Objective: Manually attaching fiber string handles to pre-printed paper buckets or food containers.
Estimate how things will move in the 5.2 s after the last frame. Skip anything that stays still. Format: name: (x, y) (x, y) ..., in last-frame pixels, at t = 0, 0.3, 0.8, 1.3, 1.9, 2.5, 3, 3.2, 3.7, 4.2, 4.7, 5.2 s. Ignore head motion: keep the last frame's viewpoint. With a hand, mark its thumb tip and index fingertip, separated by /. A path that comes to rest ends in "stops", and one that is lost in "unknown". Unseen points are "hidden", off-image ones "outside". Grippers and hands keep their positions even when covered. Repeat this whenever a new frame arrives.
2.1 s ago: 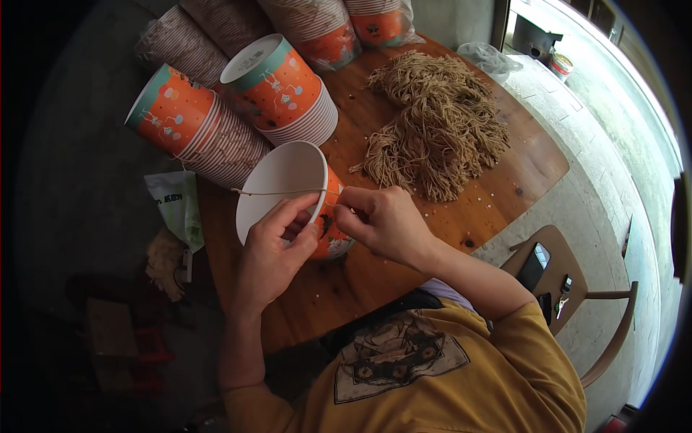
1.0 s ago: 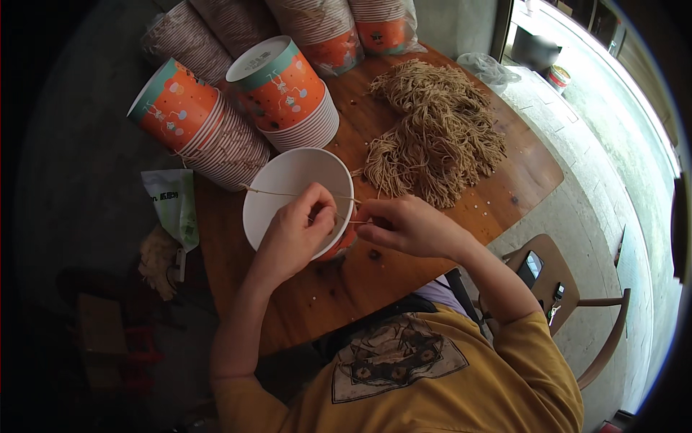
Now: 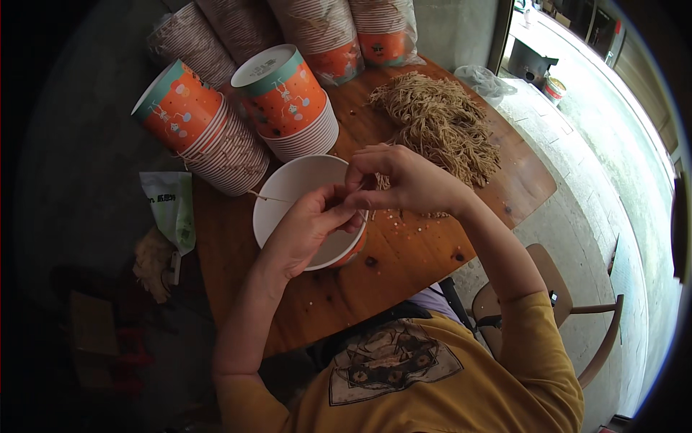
tan fiber string: (281, 200) (280, 201) (282, 192) (283, 196) (283, 197) (299, 195) (293, 202) (293, 203) (296, 201) (288, 201) (290, 202) (300, 199)
left hand: (355, 197)/(360, 196) (358, 204)/(367, 204) (361, 203)/(369, 205) (358, 200)/(368, 197) (362, 214)/(360, 198) (359, 213)/(355, 194) (356, 220)/(354, 206) (358, 215)/(355, 203) (358, 214)/(355, 205) (356, 212)/(349, 197) stops
right hand: (352, 204)/(360, 195) (345, 197)/(352, 186) (376, 204)/(381, 191) (368, 229)/(371, 216) (384, 213)/(384, 200) (376, 214)/(379, 205) (375, 215)/(379, 204) (373, 215)/(377, 205) (373, 216)/(377, 208) (371, 212)/(376, 202) (375, 214)/(374, 204) (376, 203)/(374, 201)

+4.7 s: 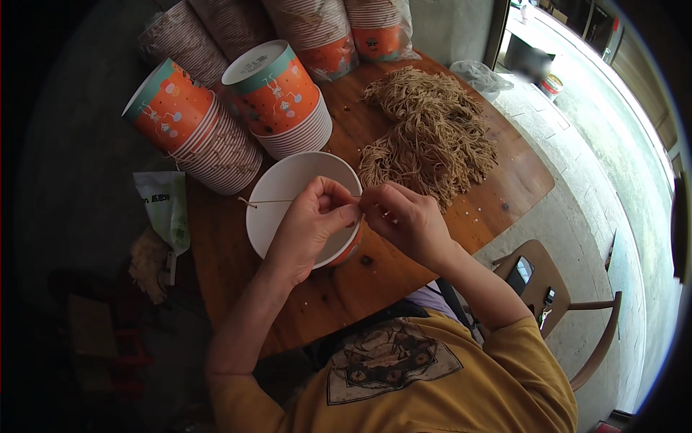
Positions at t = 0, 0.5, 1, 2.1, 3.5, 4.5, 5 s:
orange printed paper bucket: (305, 210) (305, 210) (308, 207) (309, 260) (162, 107) stops
orange printed paper bucket: (271, 89) (271, 89) (271, 89) (271, 89) (268, 91) (241, 25) (289, 207)
tan fiber string: (282, 201) (292, 199) (298, 195) hidden hidden hidden hidden
left hand: (357, 207)/(346, 195) (355, 208)/(352, 196) (357, 211)/(353, 202) (290, 214)/(286, 172) (163, 113)/(124, 102) (211, 79)/(227, 68) (253, 211)/(254, 218)
right hand: (370, 212)/(368, 202) (370, 201)/(368, 199) (381, 193)/(376, 191) (367, 140)/(341, 131) (259, 96)/(253, 72) outside (403, 183)/(404, 178)

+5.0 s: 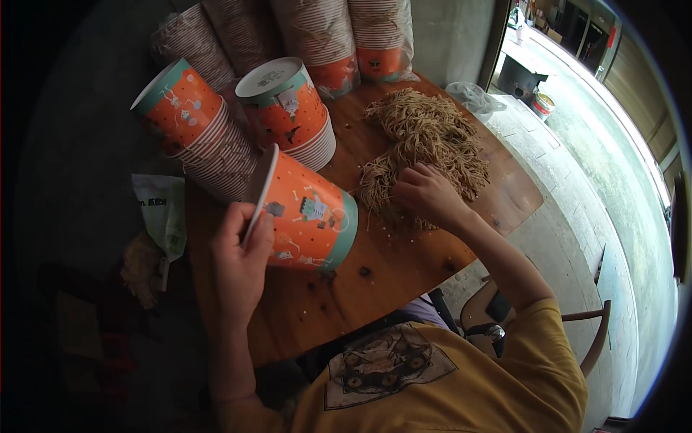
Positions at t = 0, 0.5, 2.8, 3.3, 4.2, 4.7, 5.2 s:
orange printed paper bucket: (303, 213) (292, 221) (286, 219) (313, 213) (325, 210) stops
tan fiber string: hidden (374, 199) (323, 220) (355, 215) (380, 200) (380, 198) (379, 208)
left hand: (266, 215)/(265, 222) (291, 227)/(284, 227) (306, 230)/(316, 218) (329, 203)/(326, 200) (376, 207)/(382, 209) (377, 202)/(382, 206) (373, 222)/(371, 207)
right hand: (402, 198)/(402, 194) (381, 206)/(383, 204) (324, 228)/(333, 220) (374, 224)/(375, 211) (383, 177)/(385, 170) (367, 232)/(378, 223) (387, 210)/(386, 199)

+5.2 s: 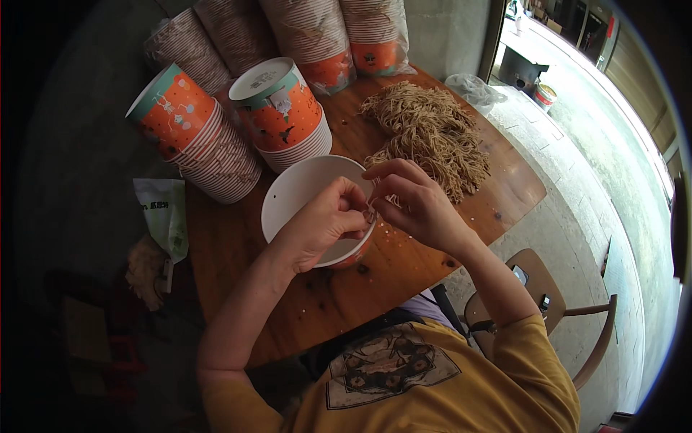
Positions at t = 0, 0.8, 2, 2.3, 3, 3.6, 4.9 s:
orange printed paper bucket: (320, 211) (318, 206) (322, 211) (323, 210) (320, 210) (318, 210) (327, 199)
left hand: (366, 220)/(364, 204) (360, 211)/(360, 201) (368, 207)/(366, 178) (368, 211)/(369, 178) (369, 208)/(365, 179) (364, 205)/(367, 195) (370, 244)/(366, 229)
right hand: (380, 208)/(378, 196) (374, 216)/(382, 207) (381, 212)/(386, 200) (379, 207)/(381, 202) (380, 213)/(382, 203) (384, 202)/(383, 205) (364, 234)/(361, 219)

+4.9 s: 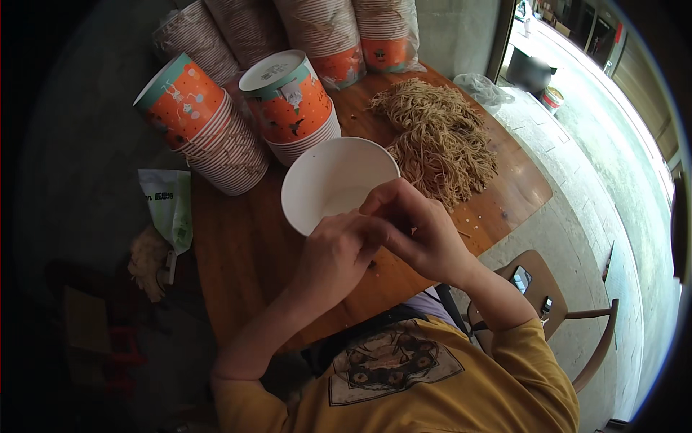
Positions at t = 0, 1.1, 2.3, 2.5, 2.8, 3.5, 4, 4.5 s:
orange printed paper bucket: (339, 189) (339, 189) (314, 199) stops
tan fiber string: hidden (367, 178) (326, 182) (325, 183) (324, 183) (325, 179) (323, 182) (329, 187)
left hand: (380, 237)/(376, 222) (243, 183)/(256, 173) (323, 221)/(326, 189) (322, 222)/(326, 190) (324, 222)/(326, 192) (327, 227)/(329, 186) (326, 229)/(330, 188) (339, 211)/(348, 205)
right hand: (376, 226)/(373, 211) (442, 199)/(439, 193) (359, 213)/(363, 207) (357, 209)/(359, 203) (356, 211)/(358, 207) (356, 212)/(360, 208) (352, 210)/(358, 207) (358, 218)/(363, 212)

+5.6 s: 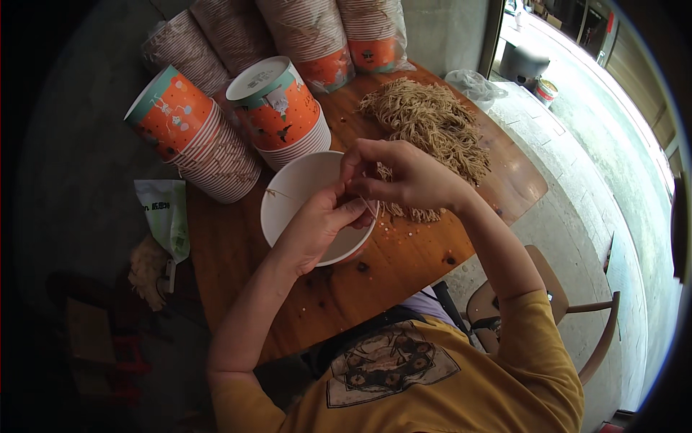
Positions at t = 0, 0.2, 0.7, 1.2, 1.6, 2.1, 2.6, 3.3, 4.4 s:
tan fiber string: (365, 204) (365, 202) (288, 203) (292, 200) (291, 199) (290, 200) (292, 200) (291, 198) (297, 196)
left hand: (363, 197)/(373, 194) (366, 199)/(374, 197) (370, 195)/(376, 197) (366, 189)/(371, 192) (365, 189)/(370, 192) (371, 201)/(375, 195) (378, 208)/(379, 188) (381, 212)/(381, 193) (373, 218)/(381, 166)
right hand: (360, 187)/(354, 178) (354, 187)/(349, 178) (384, 193)/(387, 186) (392, 194)/(396, 194) (388, 201)/(393, 193) (380, 223)/(387, 213) (382, 199)/(370, 185) (390, 199)/(390, 199) (382, 220)/(393, 211)

